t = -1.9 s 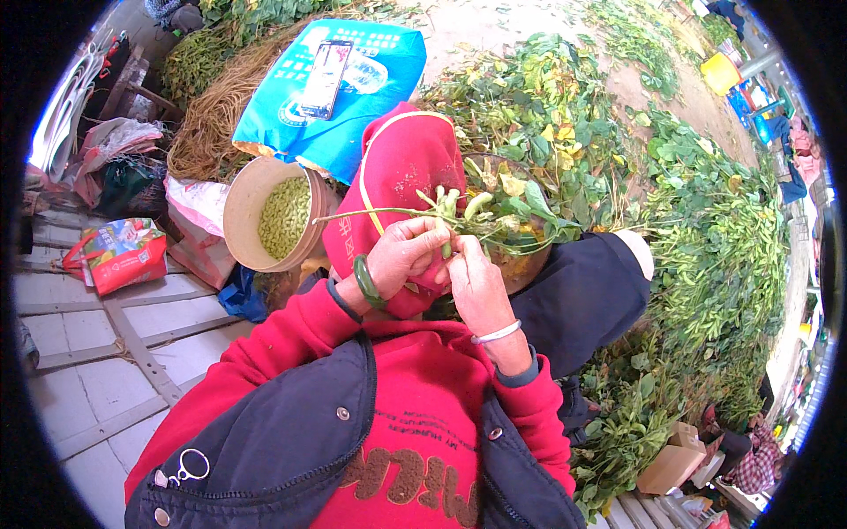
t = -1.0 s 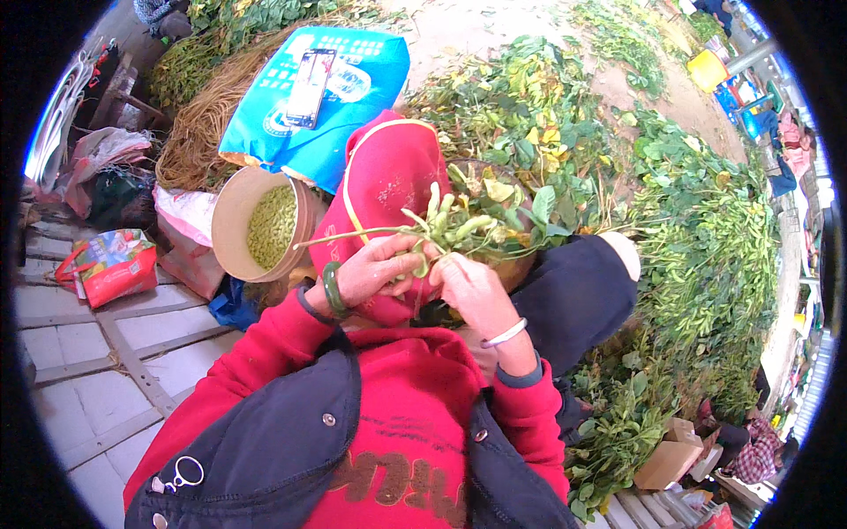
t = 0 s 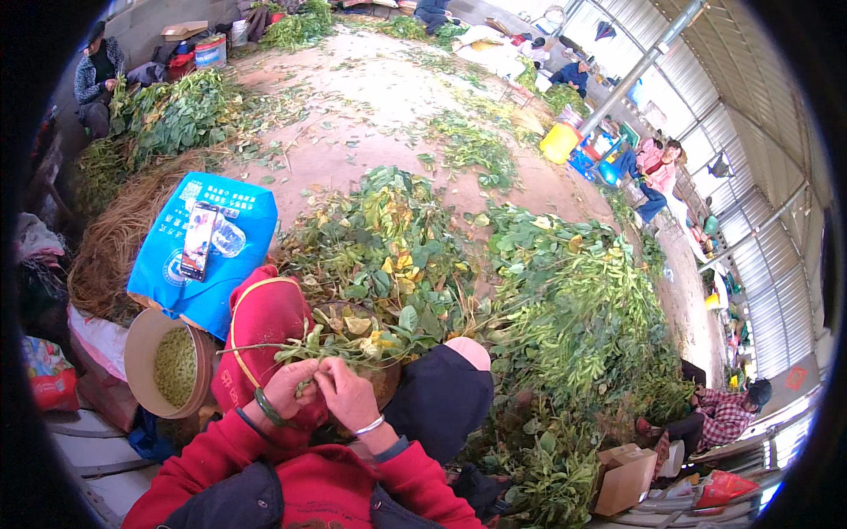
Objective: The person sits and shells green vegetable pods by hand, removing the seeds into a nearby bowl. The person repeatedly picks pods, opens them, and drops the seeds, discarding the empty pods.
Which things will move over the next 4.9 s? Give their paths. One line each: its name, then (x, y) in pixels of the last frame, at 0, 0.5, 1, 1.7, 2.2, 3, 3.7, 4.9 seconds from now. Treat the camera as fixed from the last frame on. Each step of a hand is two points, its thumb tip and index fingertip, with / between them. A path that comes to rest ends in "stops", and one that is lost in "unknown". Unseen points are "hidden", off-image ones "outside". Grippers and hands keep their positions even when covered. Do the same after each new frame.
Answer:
soybean stalk with long bare stem and green pods: (333, 348) (325, 354) (322, 361) stops
handful of shelled green soybeans: (303, 387) hidden hidden (312, 407) (310, 409) (313, 415) (310, 419) hidden
left hand: (315, 366)/(324, 373) (321, 376)/(321, 385) (326, 391)/(332, 387) (321, 392)/(326, 395) (319, 382)/(329, 392) (324, 396)/(334, 401) (320, 415)/(321, 421) (318, 384)/(322, 396)
right hand: (319, 373)/(329, 365) (325, 394)/(326, 389) (328, 395)/(330, 390) (349, 394)/(353, 388) (330, 403)/(330, 405) (333, 403)/(334, 405) (307, 377)/(313, 370) (326, 401)/(326, 399)

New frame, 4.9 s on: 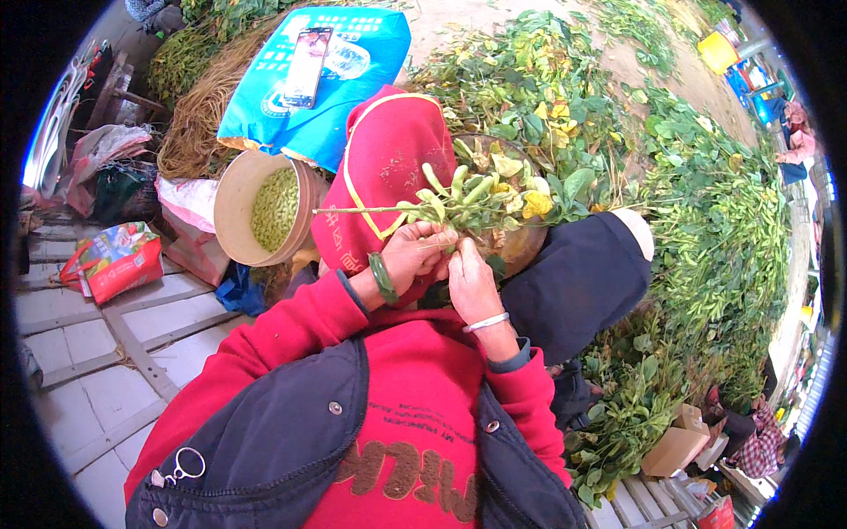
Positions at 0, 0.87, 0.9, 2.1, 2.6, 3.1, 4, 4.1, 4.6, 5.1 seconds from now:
soybean stalk with long bare stem and green pods: (463, 208) (467, 212) (467, 211) (463, 213) (463, 209) (462, 220) (458, 220) (458, 220) (456, 215) (455, 223)
left hand: (450, 231)/(452, 245) (455, 244)/(457, 254) (454, 245)/(456, 254) (468, 235)/(471, 247) (468, 238)/(468, 251) (467, 246)/(466, 260) (473, 250)/(474, 258) (473, 251)/(476, 255) (465, 246)/(467, 252) (472, 246)/(472, 248)
right hand: (455, 253)/(454, 251) (468, 250)/(465, 252) (470, 249)/(467, 252) (477, 257)/(480, 252) (473, 263)/(467, 264) (468, 266)/(465, 267) (472, 258)/(476, 261) (476, 258)/(478, 259) (469, 260)/(478, 265) (476, 254)/(472, 263)

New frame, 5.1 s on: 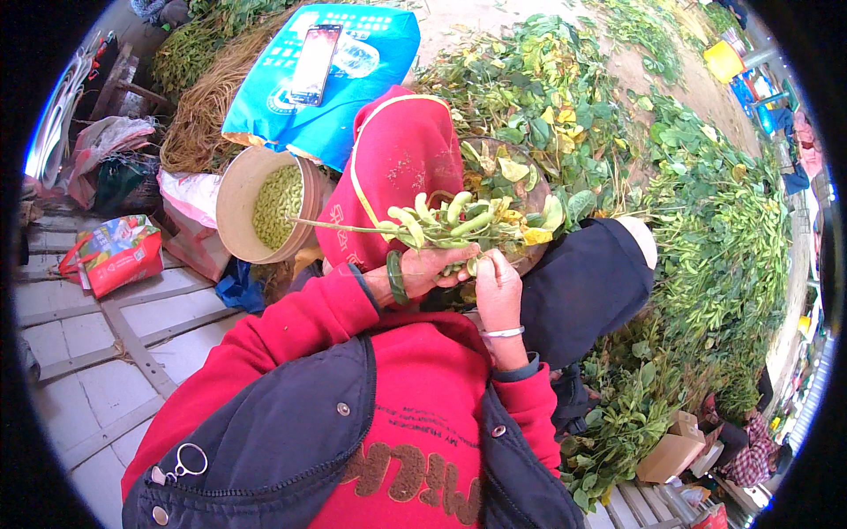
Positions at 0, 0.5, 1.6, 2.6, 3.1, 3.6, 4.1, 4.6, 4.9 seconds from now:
soybean stalk with long bare stem and green pods: (461, 226) (461, 241) (465, 210) (464, 211) (463, 207) (469, 207) (468, 211) stops
handful of shelled green soybeans: (451, 270) hidden (430, 260) (425, 260) (417, 261) hidden hidden hidden hidden
left hand: (477, 250)/(477, 252) (472, 259)/(471, 268) (451, 226)/(455, 241) (448, 236)/(461, 241) (442, 240)/(467, 227) (460, 226)/(468, 237) (462, 235)/(466, 243) (472, 248)/(470, 254) (468, 242)/(482, 245)
right hand: (481, 258)/(476, 267) (439, 236)/(456, 209) (461, 252)/(461, 250) (484, 241)/(493, 226) (474, 241)/(479, 236) (469, 257)/(469, 253) (466, 265)/(465, 266) (475, 263)/(473, 261) (489, 256)/(477, 254)

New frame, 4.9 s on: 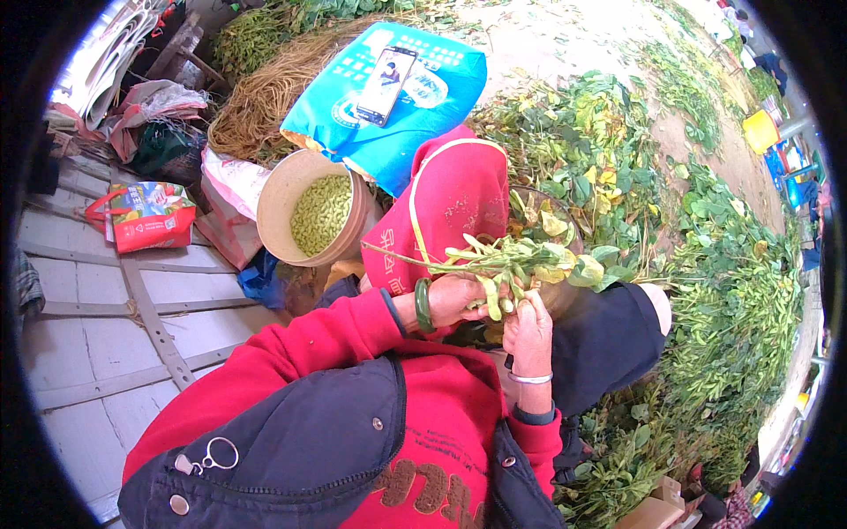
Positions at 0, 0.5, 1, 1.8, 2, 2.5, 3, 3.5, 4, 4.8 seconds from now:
soybean stalk with long bare stem and green pods: (511, 261) (507, 264) (503, 272) (513, 252) (511, 252) (525, 238) (524, 242) (518, 258) stops
handful of shelled green soybeans: hidden (465, 300) (455, 310) (465, 292) (465, 294) (332, 219) hidden hidden hidden hidden
left hand: (503, 286)/(515, 291) (489, 272)/(505, 285) (482, 286)/(497, 303) (482, 273)/(495, 273) (484, 277)/(495, 279) (331, 194)/(349, 192) (376, 248)/(382, 250) (523, 277)/(528, 289) (532, 287)/(527, 298) (521, 298)/(525, 299)
right hand: (520, 303)/(509, 299) (524, 294)/(530, 285) (515, 292)/(519, 282) (535, 275)/(543, 279) (535, 275)/(543, 279) (553, 265)/(556, 268) (553, 258)/(552, 258) (531, 291)/(537, 288) (524, 303)/(514, 300) (525, 303)/(525, 301)

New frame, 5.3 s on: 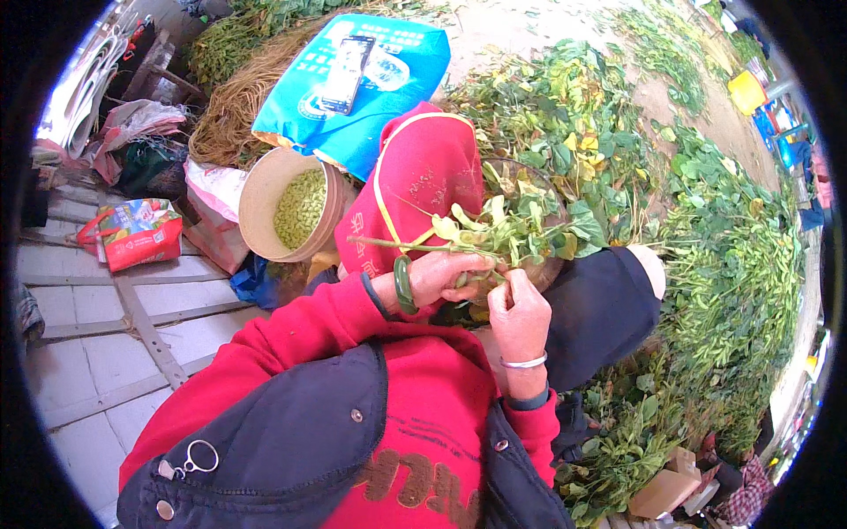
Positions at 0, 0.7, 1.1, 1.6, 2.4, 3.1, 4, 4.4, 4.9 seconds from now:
soybean stalk with long bare stem and green pods: (499, 238) (506, 251) (501, 262) (499, 270) (486, 291) (482, 271) (491, 243) (502, 237) (730, 358)
left hand: (483, 266)/(488, 276) (499, 281)/(506, 279) (492, 285)/(493, 273) (482, 264)/(483, 273) (475, 299)/(481, 283) (480, 294)/(478, 265) (482, 251)/(515, 221) (476, 215)/(498, 204) (485, 198)/(490, 196)
right hand: (504, 285)/(507, 281) (509, 289)/(506, 294) (513, 302)/(513, 304) (468, 306)/(474, 295) (499, 295)/(515, 281) (495, 294)/(502, 282) (497, 263)/(502, 247) (511, 257)/(515, 237) (724, 395)/(731, 394)

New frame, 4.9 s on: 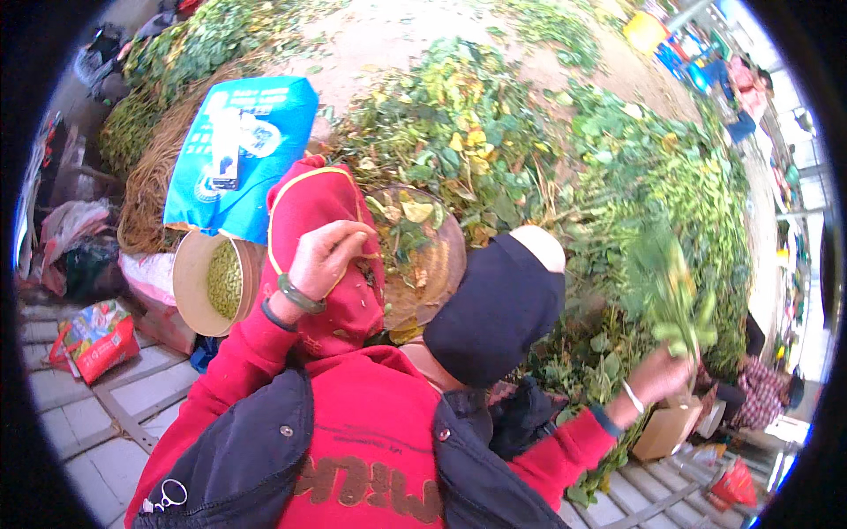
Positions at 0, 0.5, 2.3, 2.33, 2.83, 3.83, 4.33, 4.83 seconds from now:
bunch of leafy soybean plants: hidden hidden (488, 79) (489, 86) (481, 99) (447, 131) stops
soybean stalk with green and yellow leaves: hidden hidden hidden hidden hidden (461, 140) (451, 126) (541, 67)
left hand: (361, 240)/(367, 236) (352, 220)/(367, 222) (334, 193)/(352, 188) (335, 194)/(353, 189) (329, 194)/(345, 191) (325, 194)/(342, 194) (327, 193)/(343, 192) (334, 193)/(351, 189)
right hand: (675, 341)/(684, 337) (635, 290)/(641, 282) (551, 118)/(555, 101) (543, 130)/(544, 112) (521, 140)/(529, 115) (467, 150)/(473, 146) (467, 156)/(474, 144) (569, 48)/(574, 51)

